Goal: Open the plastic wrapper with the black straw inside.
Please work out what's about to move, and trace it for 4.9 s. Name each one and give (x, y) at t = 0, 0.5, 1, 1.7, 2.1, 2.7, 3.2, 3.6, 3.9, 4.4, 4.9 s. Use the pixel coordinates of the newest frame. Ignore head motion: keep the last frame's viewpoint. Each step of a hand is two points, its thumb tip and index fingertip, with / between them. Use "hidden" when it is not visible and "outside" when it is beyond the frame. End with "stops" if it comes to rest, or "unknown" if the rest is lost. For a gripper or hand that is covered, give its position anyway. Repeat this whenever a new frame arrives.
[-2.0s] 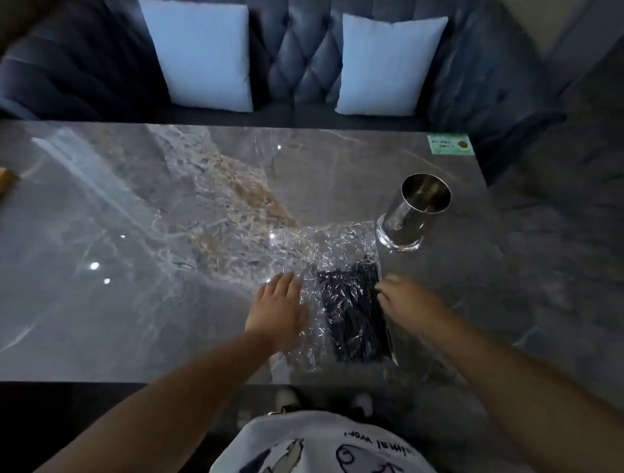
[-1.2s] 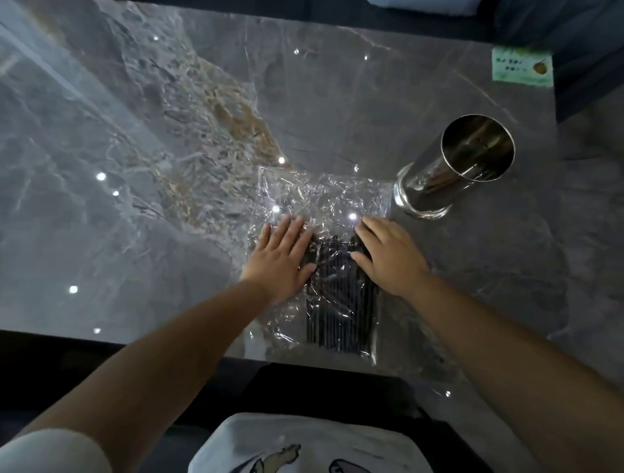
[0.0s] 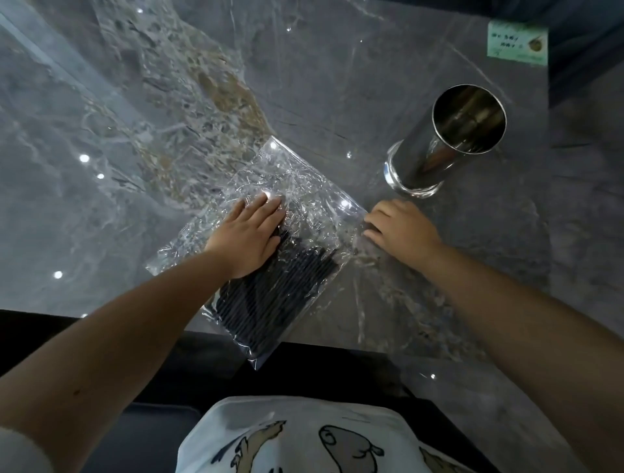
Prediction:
clear plastic wrapper: (263, 250) (263, 245) (260, 240) (264, 237) (263, 239) (269, 240) (269, 248) (277, 242) (275, 236) (269, 243) (265, 244)
bundle of black straws: (271, 291) (266, 284) (247, 271) (243, 267) (240, 265) (269, 290) (276, 290) (276, 287) (274, 286) (260, 277) (248, 279)
left hand: (279, 235)/(280, 206) (278, 230)/(282, 202) (336, 273)/(339, 240) (331, 274)/(337, 241) (327, 275)/(331, 244) (309, 216)/(304, 185) (306, 218)/(299, 188) (306, 219)/(300, 189) (305, 221)/(303, 190) (231, 222)/(225, 199) (168, 224)/(168, 231)
right hand: (369, 234)/(374, 223) (380, 225)/(385, 229) (378, 238)/(381, 244) (353, 224)/(367, 208) (363, 188)/(369, 197) (337, 193)/(345, 181) (358, 163)/(361, 175) (331, 140)/(337, 150) (336, 135)/(332, 130) (306, 140)/(316, 130) (310, 151)/(308, 150)

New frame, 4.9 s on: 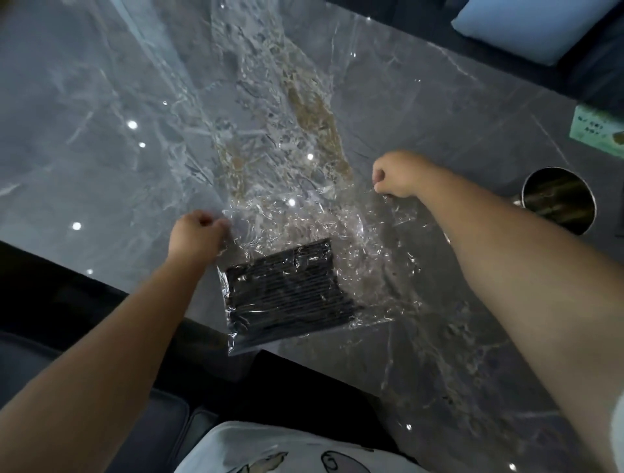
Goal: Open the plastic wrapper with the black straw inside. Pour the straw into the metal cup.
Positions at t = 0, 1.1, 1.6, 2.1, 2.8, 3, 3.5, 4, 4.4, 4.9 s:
clear plastic wrapper: (312, 265) (448, 58) (572, 65) outside outside outside outside outside outside outside
bundle of black straws: (286, 295) (349, 131) (415, 170) (605, 152) (551, 102) (483, 107) (479, 75) (543, 54) (583, 87) (618, 188)
left hand: (227, 222)/(224, 228) outside outside (363, 1)/outside (422, 111)/(440, 112) (381, 77)/(399, 85) outside outside outside outside
right hand: (378, 187)/(375, 185) outside outside unknown

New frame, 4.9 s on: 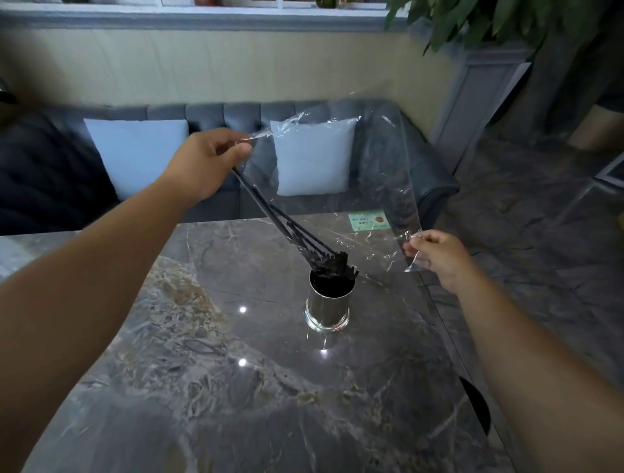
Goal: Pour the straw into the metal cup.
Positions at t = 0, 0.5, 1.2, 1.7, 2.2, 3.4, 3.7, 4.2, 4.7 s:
clear plastic wrapper: (330, 180) (334, 179) (336, 176) (341, 182) (354, 177) (355, 172) (356, 168) (380, 161) (385, 159)
left hand: (245, 144)/(249, 142) (247, 132)/(252, 133) (245, 125)/(251, 121) (256, 119)/(261, 124) (274, 116)/(279, 114) (265, 98)/(271, 99) (274, 94)/(277, 94) (297, 74)/(300, 75) (296, 65)/(300, 69)
right hand: (411, 240)/(410, 240) (412, 246)/(410, 248) (414, 243)/(413, 243) (414, 259)/(413, 262) (419, 253)/(420, 256) (419, 257)/(419, 256) (413, 261)/(413, 261) (427, 259)/(427, 258) (436, 255)/(437, 255)

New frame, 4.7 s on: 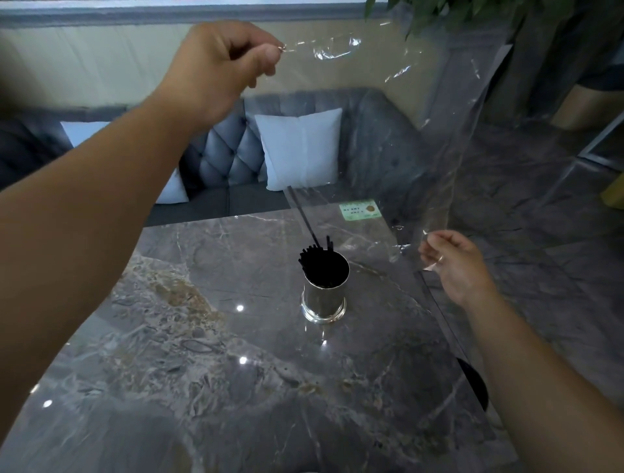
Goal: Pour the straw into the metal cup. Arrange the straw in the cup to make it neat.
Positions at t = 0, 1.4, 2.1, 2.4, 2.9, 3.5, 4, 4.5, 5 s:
clear plastic wrapper: (372, 144) (307, 90) (282, 135) (269, 142) (253, 179) (216, 261) (205, 358) (194, 377) (233, 390)
left hand: (276, 50)/(280, 54) (159, 26)/(171, 38) (150, 104)/(158, 118) (146, 134)/(153, 147) (144, 209)/(149, 217) (125, 302)/(125, 309) (110, 436)/(117, 452) outside (178, 454)/outside
right hand: (428, 239)/(429, 238) (439, 167)/(439, 167) (418, 181)/(418, 177) (406, 173)/(404, 168) (365, 197)/(362, 196) (340, 255)/(338, 252) (281, 359)/(280, 375) (289, 311)/(268, 323) (254, 306)/(254, 305)

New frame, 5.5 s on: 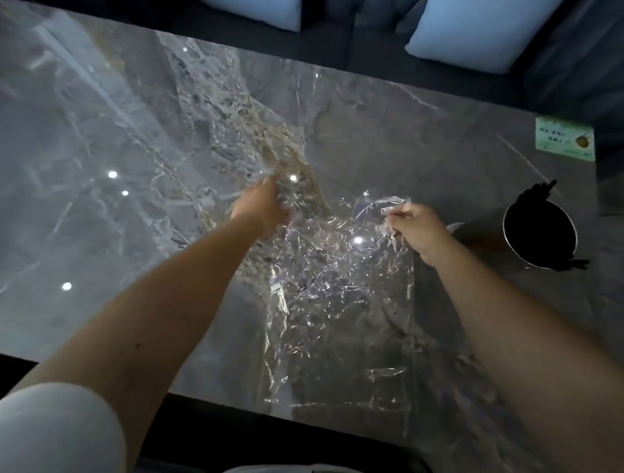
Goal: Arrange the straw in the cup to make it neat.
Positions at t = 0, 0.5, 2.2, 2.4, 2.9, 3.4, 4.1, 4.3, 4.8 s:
clear plastic wrapper: (339, 312) (339, 332) (222, 276) (213, 245) stops
bundle of black straws: (539, 229) (539, 229) (539, 229) (539, 229) (534, 220) (536, 217) (533, 212) (539, 210) (542, 205)
left hand: (286, 209)/(278, 183) (266, 232)/(265, 232) (173, 226)/(158, 218) (372, 243)/(347, 194) (539, 262)/(504, 180) (556, 184)/(529, 172) (512, 204)/(513, 194) (521, 201)/(531, 190) (515, 199)/(524, 191)
right hand: (387, 221)/(384, 216) (399, 238)/(393, 229) (532, 313)/(536, 306) (542, 286)/(601, 254) (532, 260)/(547, 178) (557, 202)/(539, 186) (526, 220)/(536, 200) (528, 213)/(535, 194) (543, 187)/(545, 177)

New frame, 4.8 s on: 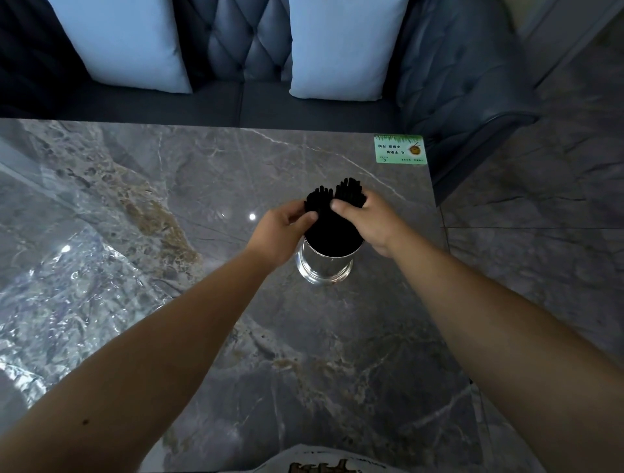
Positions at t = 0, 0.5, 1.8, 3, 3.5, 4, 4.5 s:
bundle of black straws: (333, 216) (376, 184) (342, 237) (340, 213) stops
left hand: (313, 215)/(320, 207) (306, 188)/(303, 170) (363, 256)/(359, 256) (303, 219)/(306, 220) (319, 209)/(312, 193) (338, 203)/(338, 179) (344, 204)/(339, 195)
right hand: (329, 202)/(328, 193) (380, 137)/(378, 138) (353, 208)/(342, 208) (337, 202)/(347, 180) (363, 206)/(362, 185) (359, 206)/(354, 193) (361, 204)/(353, 198)

